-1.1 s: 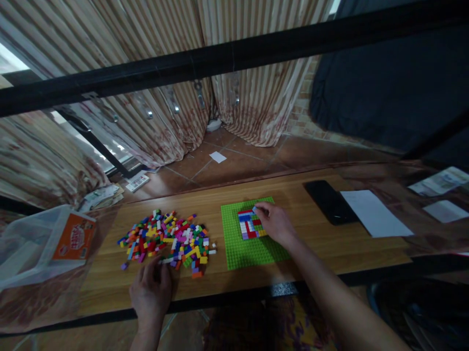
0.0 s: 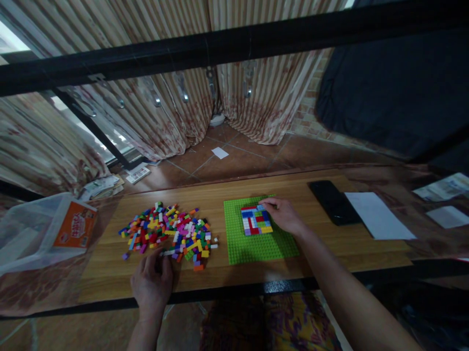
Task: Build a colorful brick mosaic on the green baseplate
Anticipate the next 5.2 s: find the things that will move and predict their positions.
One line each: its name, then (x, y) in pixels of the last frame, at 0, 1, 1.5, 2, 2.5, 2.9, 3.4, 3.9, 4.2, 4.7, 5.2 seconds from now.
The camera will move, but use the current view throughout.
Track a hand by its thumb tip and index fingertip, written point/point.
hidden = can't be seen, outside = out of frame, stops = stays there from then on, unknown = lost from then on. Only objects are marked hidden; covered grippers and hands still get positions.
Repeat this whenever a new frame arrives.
light blue brick: (261, 208) (257, 214) stops
red brick: hidden hidden hidden hidden hidden hidden hidden hidden (148, 239) (165, 232) (249, 218)
left hand: (165, 255)/(162, 248) (166, 256)/(162, 250) (166, 256)/(163, 249) (166, 256)/(163, 250) (166, 257)/(163, 251) (167, 257)/(163, 250) (165, 259)/(164, 251) (150, 254)/(149, 244) (152, 242)/(153, 242) (175, 234)/(174, 232) (248, 222)/(251, 220)
right hand: (263, 203)/(257, 206) (262, 212)/(259, 213) (259, 220)/(256, 217) (257, 219)/(253, 212) (253, 207)/(253, 202) (252, 209)/(252, 209) (258, 209)/(252, 208) (287, 219)/(282, 215) (283, 219)/(279, 216) (280, 218)/(276, 218) (281, 217)/(275, 219)

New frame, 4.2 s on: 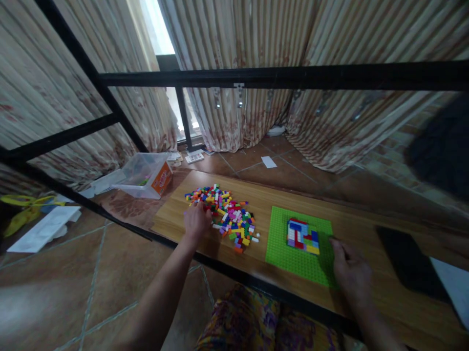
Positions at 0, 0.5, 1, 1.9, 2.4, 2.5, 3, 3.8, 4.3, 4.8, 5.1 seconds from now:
red brick: (206, 207) (226, 206) (298, 228) (295, 228) (293, 224) (294, 225) (293, 225) (297, 231) stops
left hand: (208, 210)/(208, 211) (231, 211)/(230, 209) (296, 231)/(300, 231) (294, 227)/(289, 215) (298, 224)/(293, 215) (299, 224)/(294, 216) (299, 225)/(293, 215) (213, 225)/(212, 221) (211, 225)/(214, 219) (218, 225)/(218, 225) (198, 218)/(198, 214)

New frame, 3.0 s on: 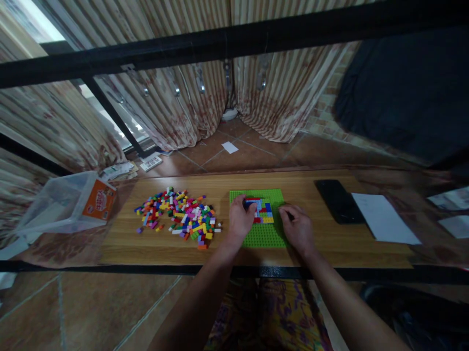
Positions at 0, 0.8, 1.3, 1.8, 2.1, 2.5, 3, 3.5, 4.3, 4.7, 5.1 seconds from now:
small pink brick: hidden hidden hidden hidden hidden hidden (230, 216) (246, 213) (247, 209) stops
left hand: (254, 204)/(248, 196) (169, 235)/(169, 230) (170, 235)/(173, 227) (178, 232)/(178, 231) (154, 233)/(154, 228) (152, 227)/(155, 227) (235, 215)/(239, 214) (247, 212)/(249, 211) (245, 206)/(244, 203) stops

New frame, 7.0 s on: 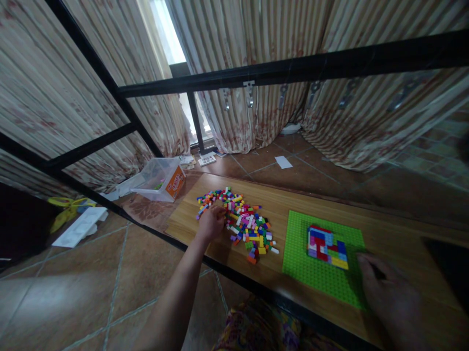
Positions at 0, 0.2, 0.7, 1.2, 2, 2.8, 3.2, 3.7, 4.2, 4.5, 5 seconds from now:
light purple brick: hidden hidden hidden hidden hidden hidden hidden (271, 256) (336, 318) (366, 276) (341, 232)
left hand: (222, 217)/(227, 212) (219, 219)/(225, 215) (217, 194)/(220, 187) (219, 203)/(227, 198) (201, 195)/(202, 192) (226, 223)/(226, 213) (235, 239)/(239, 239) (267, 260)/(265, 252) (327, 312)/(315, 292) (308, 290)/(301, 274) (255, 261)/(250, 251)
right hand: (363, 263)/(357, 258) (363, 263)/(358, 259) (362, 262)/(358, 258) (362, 262)/(358, 259) (362, 260)/(358, 258) (363, 259)/(358, 258) (363, 258)/(357, 257) (375, 260)/(366, 253) (331, 324)/(320, 307) (362, 280)/(352, 272) (337, 233)/(332, 231)

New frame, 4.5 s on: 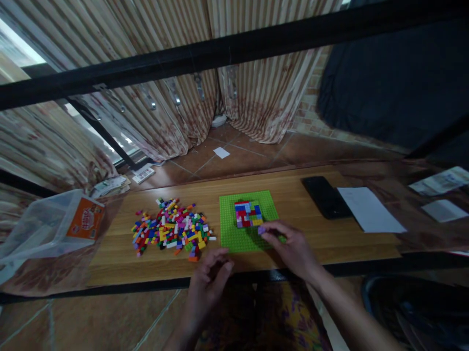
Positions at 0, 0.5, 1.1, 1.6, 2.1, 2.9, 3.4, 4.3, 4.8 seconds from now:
light purple brick: (261, 230) (251, 203) stops
light purple brick: hidden (193, 254) (193, 254) (190, 255) (207, 254) (227, 266) (262, 223) (257, 205) (252, 204)
orange brick: (193, 259) (193, 259) (193, 259) (191, 259) (208, 259) (225, 269) (222, 262) (210, 262) (209, 263)
left hand: (231, 265)/(229, 253) (192, 264)/(190, 256) (190, 259)/(186, 254) (195, 260)/(192, 252) (210, 263)/(206, 246) (228, 272)/(228, 260) (223, 268)/(224, 252) (211, 265)/(212, 255) (211, 265)/(212, 255)
right hand: (263, 234)/(259, 231) (252, 204)/(249, 203) (252, 206)/(248, 206) (255, 204)/(252, 196) (226, 253)/(223, 246) (225, 264)/(225, 261) (261, 220)/(263, 216) (258, 204)/(259, 201) (252, 205)/(253, 200)

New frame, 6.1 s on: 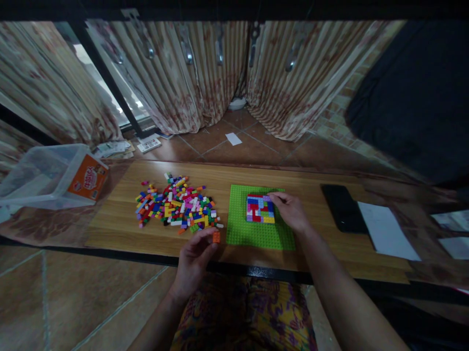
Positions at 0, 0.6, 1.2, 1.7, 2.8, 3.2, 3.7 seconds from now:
orange brick: (216, 237) (234, 232) (261, 251) (279, 215) (267, 203) stops
left hand: (217, 244)/(216, 231) (236, 238)/(234, 226) (262, 254)/(262, 232) (250, 250)/(248, 237) (240, 252)/(241, 240) stops
right hand: (270, 195)/(265, 196) (277, 194)/(271, 192) (267, 256)/(256, 249) (280, 218)/(274, 215) (270, 196)/(269, 193) (267, 196)/(266, 196) (269, 197)/(267, 196)

